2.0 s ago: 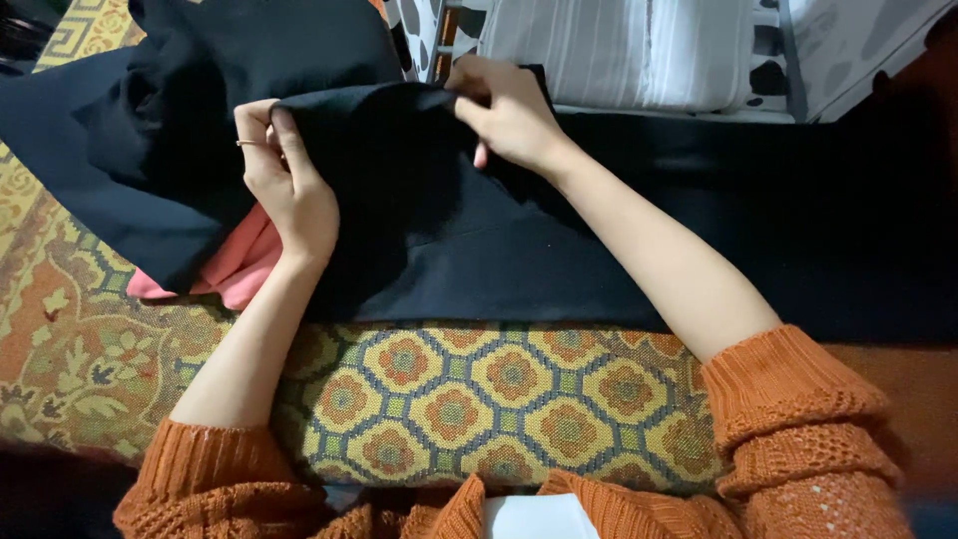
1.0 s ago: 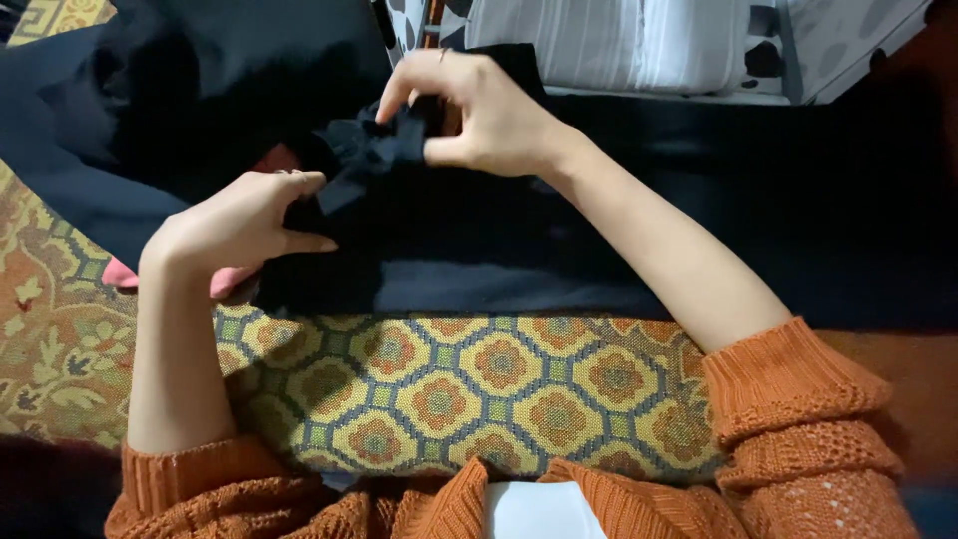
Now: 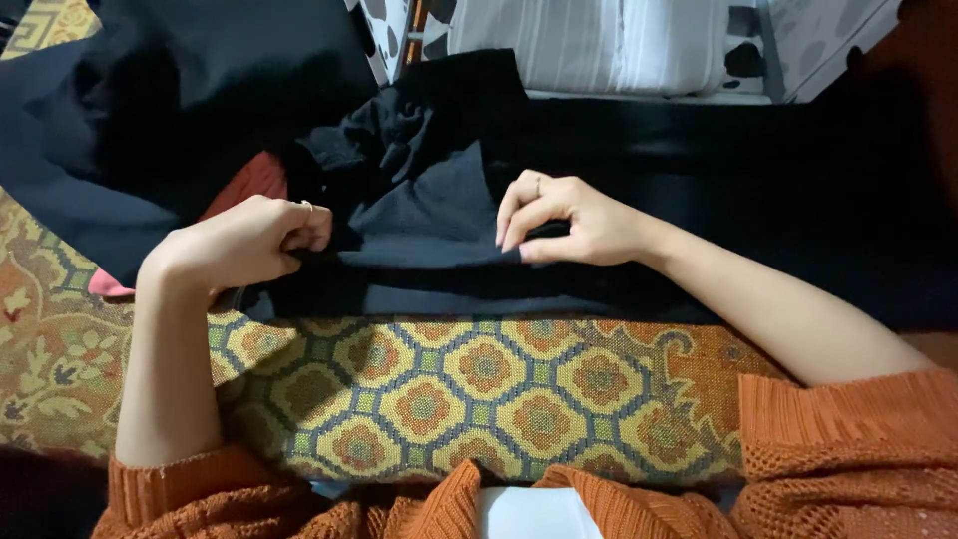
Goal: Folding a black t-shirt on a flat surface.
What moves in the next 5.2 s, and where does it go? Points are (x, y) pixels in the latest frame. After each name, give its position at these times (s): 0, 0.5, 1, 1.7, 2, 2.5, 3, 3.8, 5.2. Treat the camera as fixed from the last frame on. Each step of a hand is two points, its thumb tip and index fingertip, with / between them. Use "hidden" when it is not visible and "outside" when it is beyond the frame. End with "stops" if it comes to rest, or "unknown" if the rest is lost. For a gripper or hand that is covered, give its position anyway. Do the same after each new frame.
black t-shirt: (599, 183) (574, 241) (585, 218) (617, 194) (636, 204) (632, 192) (627, 191) (634, 202) (641, 217)
left hand: (294, 268)/(305, 248) (411, 201)/(411, 173) (465, 271)/(482, 202) (463, 279)/(438, 153) (459, 257)/(452, 161) (459, 249)/(458, 195) (469, 270)/(453, 165) (469, 295)/(450, 166) (461, 273)/(439, 163)
right hand: (528, 260)/(515, 257) (530, 184)/(520, 185) (560, 147)/(567, 55) (501, 232)/(500, 221) (530, 180)/(529, 171) (540, 180)/(510, 181) (546, 191)/(490, 189) (527, 172)/(522, 104) (842, 192)/(864, 159)

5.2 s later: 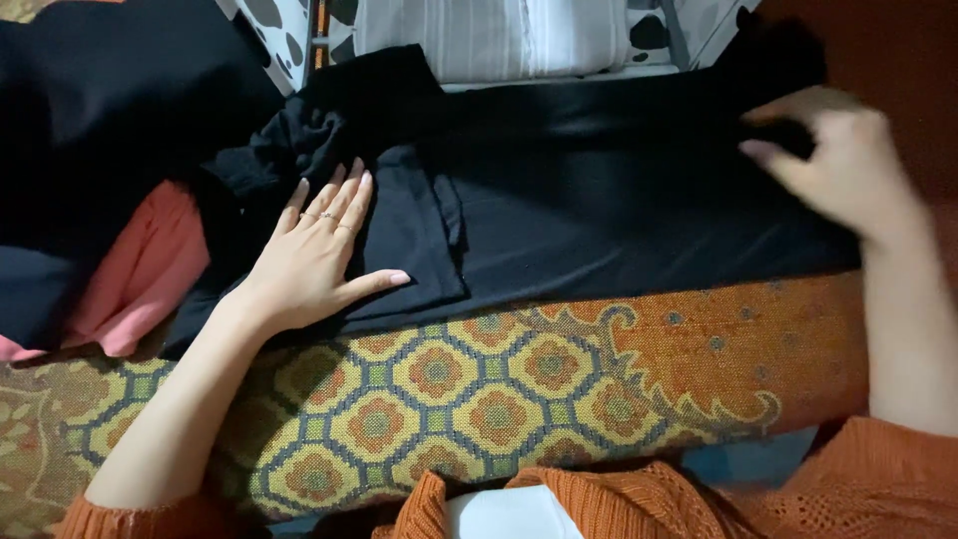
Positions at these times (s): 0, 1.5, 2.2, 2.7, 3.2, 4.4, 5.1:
black t-shirt: (561, 202) (542, 199) (546, 220) (557, 298) (545, 312) stops
left hand: (399, 282)/(360, 175) (364, 305)/(410, 235) (232, 335)/(300, 251) (167, 447)/(272, 368) (213, 318)/(218, 247) (446, 194)/(439, 146) (445, 191)/(439, 144)
right hand: (748, 155)/(762, 122) (662, 253)/(595, 221) (912, 280)/(827, 218) unknown

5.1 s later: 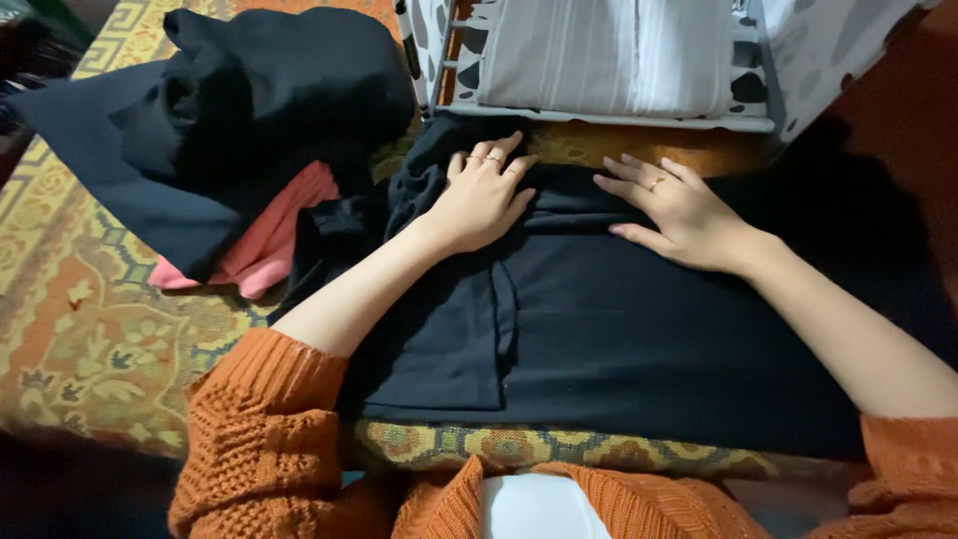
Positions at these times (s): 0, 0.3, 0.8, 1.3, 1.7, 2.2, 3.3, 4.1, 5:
left hand: (530, 195)/(532, 155) (529, 196)/(532, 156) (526, 199)/(528, 158) (527, 197)/(529, 157) (527, 198)/(529, 158) (527, 200)/(529, 160) (526, 201)/(530, 160) (527, 202)/(529, 161) (489, 140)/(397, 71)
right hand: (617, 236)/(601, 179) (615, 237)/(601, 180) (616, 239)/(599, 182) (616, 239)/(601, 181) (616, 239)/(601, 182) (616, 240)/(602, 183) (615, 242)/(601, 184) (792, 207)/(781, 171) (809, 134)/(813, 146)

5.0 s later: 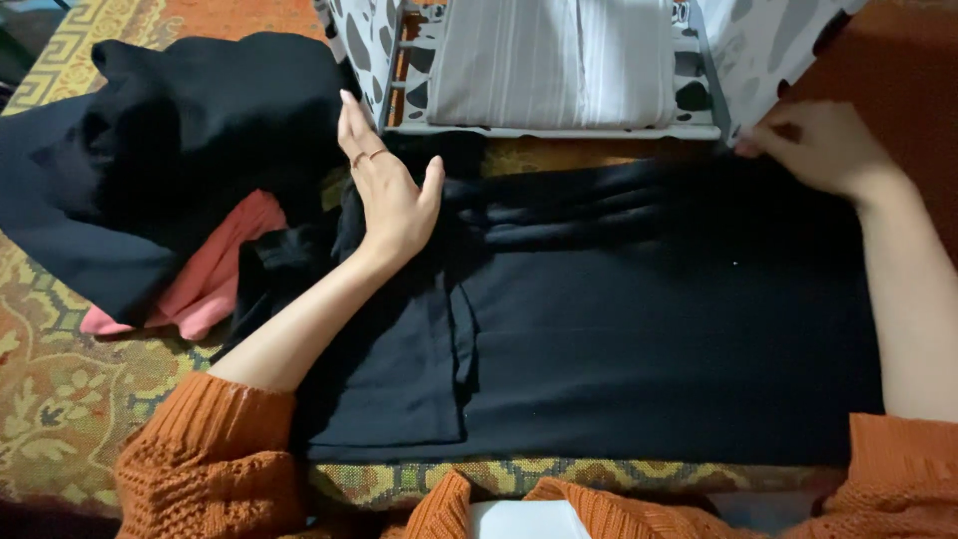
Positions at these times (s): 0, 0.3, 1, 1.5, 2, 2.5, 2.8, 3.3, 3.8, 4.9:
black t-shirt: (569, 314) (569, 314) (571, 313) (575, 277) (571, 285) (574, 288) (569, 291) (568, 289) (571, 302) (581, 330)
spotted fabric-sided shelf rack: (554, 66) (559, 66) (576, 92) stops
left hand: (437, 157)/(336, 95) (400, 149)/(339, 65) (375, 186)/(369, 140) (320, 71)/(321, 44) (360, 143)/(371, 81) (343, 137)/(340, 71) (313, 114)/(330, 91) (335, 116)/(332, 85) (295, 113)/(311, 110) (501, 247)/(519, 204)
right hand: (743, 134)/(750, 145) (736, 120)/(735, 132) (765, 166)/(775, 146) (794, 105)/(795, 100) (756, 139)/(780, 122) (759, 153)/(785, 130) (765, 151)/(775, 117) (760, 154)/(773, 121) (809, 180)/(816, 162) (572, 273)/(562, 206)

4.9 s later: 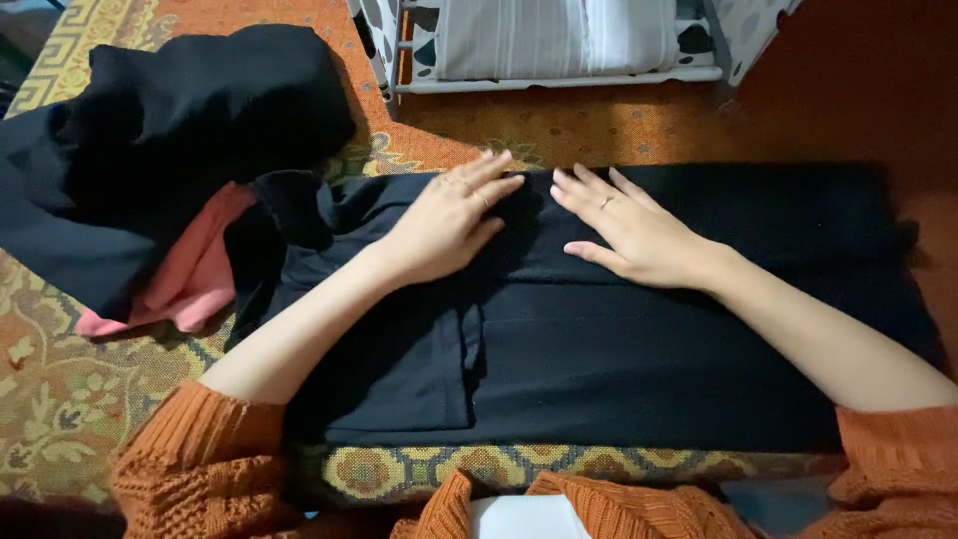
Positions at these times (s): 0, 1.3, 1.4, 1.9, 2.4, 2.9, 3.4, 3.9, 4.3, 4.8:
left hand: (499, 226)/(516, 180) (342, 158)/(360, 132) (350, 172)/(372, 148) (336, 174)/(359, 158) (336, 180)/(363, 161) (314, 171)/(316, 178) (317, 183)/(328, 180) (303, 185)/(323, 169) (309, 180)/(306, 181) (332, 186)/(320, 182)
right hand: (573, 249)/(561, 181) (780, 188)/(800, 145) (680, 236)/(677, 208) (415, 316)/(405, 311) (390, 337)/(343, 315) (432, 137)/(415, 130) (463, 217)/(434, 180) (463, 196)/(472, 194) (461, 193)/(471, 174) (478, 200)/(482, 176)

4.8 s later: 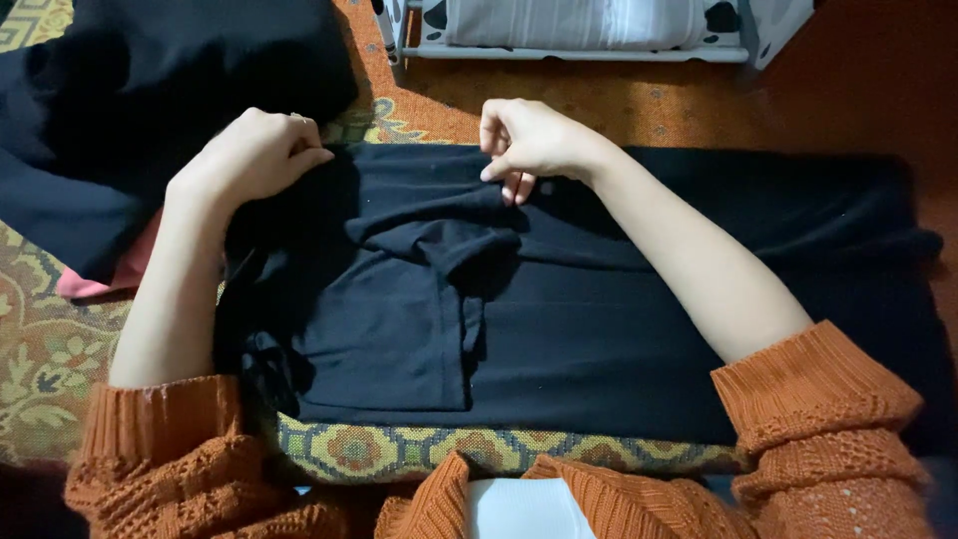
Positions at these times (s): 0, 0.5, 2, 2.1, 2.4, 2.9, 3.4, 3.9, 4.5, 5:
left hand: (328, 156)/(315, 151) (337, 111)/(313, 102) (420, 214)/(396, 108) (421, 213)/(396, 107) (419, 214)/(395, 108) (422, 214)/(396, 108) (422, 214)/(394, 110) (417, 180)/(409, 112) (413, 175)/(415, 117) (411, 184)/(399, 123)
right hand: (485, 177)/(491, 151) (459, 159)/(461, 139) (503, 153)/(494, 142) (488, 140)/(483, 129) (435, 174)/(439, 161) (500, 109)/(516, 96) (619, 62)/(617, 74) (495, 265)/(429, 235) (481, 331)/(480, 320) (465, 272)/(453, 183)

